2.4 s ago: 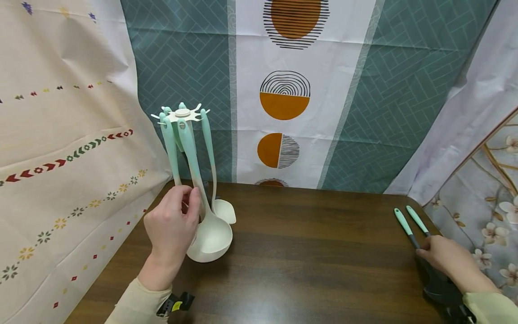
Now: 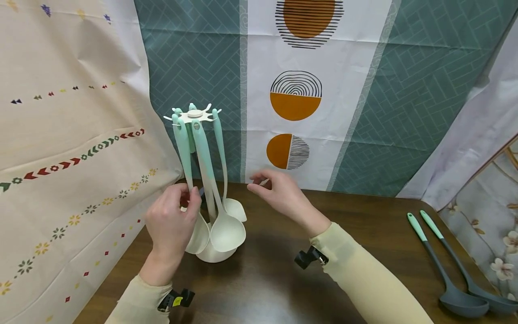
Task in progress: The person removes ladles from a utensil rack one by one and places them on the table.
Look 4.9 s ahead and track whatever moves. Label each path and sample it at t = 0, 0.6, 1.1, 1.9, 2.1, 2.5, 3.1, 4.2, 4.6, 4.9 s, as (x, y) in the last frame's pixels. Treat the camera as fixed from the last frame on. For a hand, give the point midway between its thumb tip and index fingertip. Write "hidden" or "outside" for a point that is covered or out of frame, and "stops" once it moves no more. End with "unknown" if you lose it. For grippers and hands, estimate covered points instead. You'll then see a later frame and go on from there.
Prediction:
white ladle with mint handle: (224, 171) (224, 171) (227, 171) (229, 172) (229, 172) (231, 172) (236, 167) (261, 176) (273, 184) (282, 191)
right hand: (247, 185) (226, 180) (223, 182) (224, 187) (225, 188) (226, 188) (231, 183) (256, 188) (268, 195) (276, 200)

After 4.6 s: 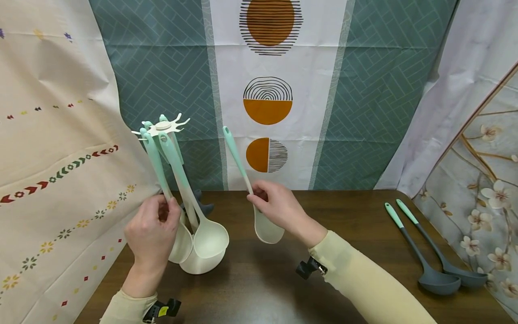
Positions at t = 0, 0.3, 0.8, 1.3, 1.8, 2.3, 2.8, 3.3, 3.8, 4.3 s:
white ladle with mint handle: (248, 187) (258, 194) (271, 202) (285, 209) (305, 214) (321, 217) (332, 220) (347, 224) (358, 227) (370, 232)
right hand: (245, 199) (254, 203) (267, 210) (282, 214) (302, 218) (317, 221) (328, 224) (342, 227) (355, 229) (366, 231)

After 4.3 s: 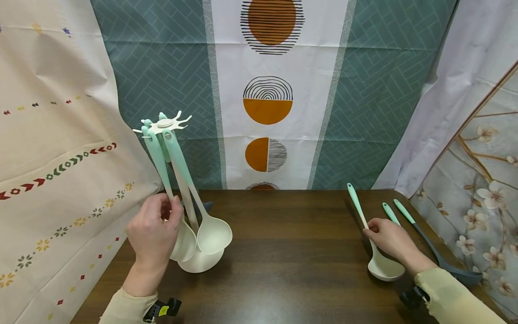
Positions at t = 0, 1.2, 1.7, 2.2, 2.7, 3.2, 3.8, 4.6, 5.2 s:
white ladle with mint handle: (368, 231) (387, 244) stops
white ladle with mint handle: (170, 193) (170, 193) (170, 193) (170, 194) (171, 195) (173, 196) (175, 197) (176, 197) (180, 196)
right hand: (365, 230) (383, 241) (384, 241) (384, 240) (380, 217) (323, 203) (252, 196) (211, 197) (196, 196)

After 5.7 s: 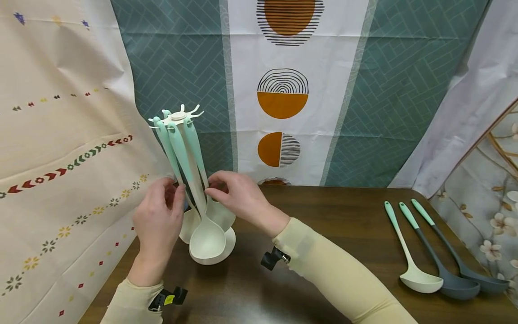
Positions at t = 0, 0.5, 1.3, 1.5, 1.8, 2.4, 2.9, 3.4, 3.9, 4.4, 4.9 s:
white ladle with mint handle: (205, 181) (205, 181) (208, 180) (211, 180) (213, 181) (215, 180) (219, 177) (225, 176) (254, 179) (303, 200) (335, 214)
white ladle with mint handle: (180, 181) (180, 182) (181, 184) (182, 185) (183, 186) (184, 186) (185, 187) (186, 188) (187, 189) (190, 188) (193, 188)
left hand: (174, 184) (179, 186) (181, 189) (182, 190) (182, 191) (183, 191) (185, 192) (185, 193) (187, 194) (188, 193) (191, 193)
right hand: (204, 190) (201, 192) (207, 191) (210, 191) (213, 191) (214, 190) (219, 188) (225, 187) (255, 190) (300, 210) (331, 221)

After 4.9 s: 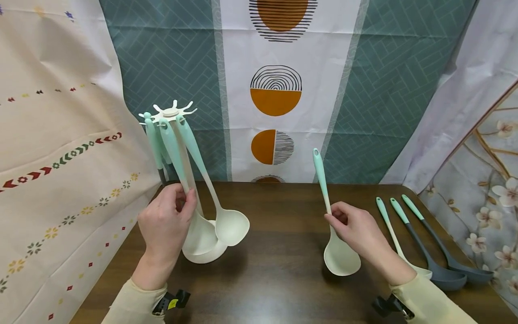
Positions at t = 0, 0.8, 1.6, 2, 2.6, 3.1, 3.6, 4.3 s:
white ladle with mint handle: (329, 211) (354, 222) (365, 230) (366, 232) (368, 233) (370, 234) (370, 235) (370, 239)
right hand: (325, 217) (349, 225) (361, 230) (364, 231) (366, 232) (368, 234) (367, 234) (353, 217)

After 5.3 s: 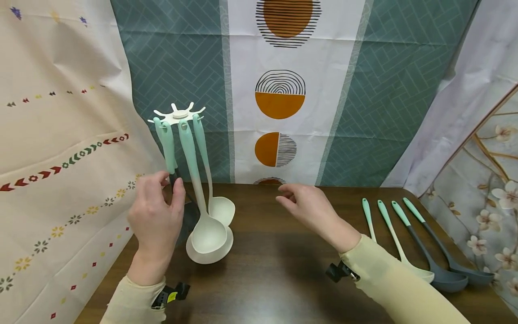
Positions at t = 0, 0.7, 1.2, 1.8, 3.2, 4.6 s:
white ladle with mint handle: (208, 174) (208, 174) (208, 174) (208, 173) (217, 172) (226, 168)
dark grey ladle with mint handle: (173, 182) (173, 181) (173, 183) (174, 185) (181, 186) (185, 185)
left hand: (168, 178) (168, 181) (169, 182) (171, 183) (179, 187) (184, 188)
right hand: (275, 196) (241, 186) (219, 180) (207, 178) (214, 184) (222, 180)

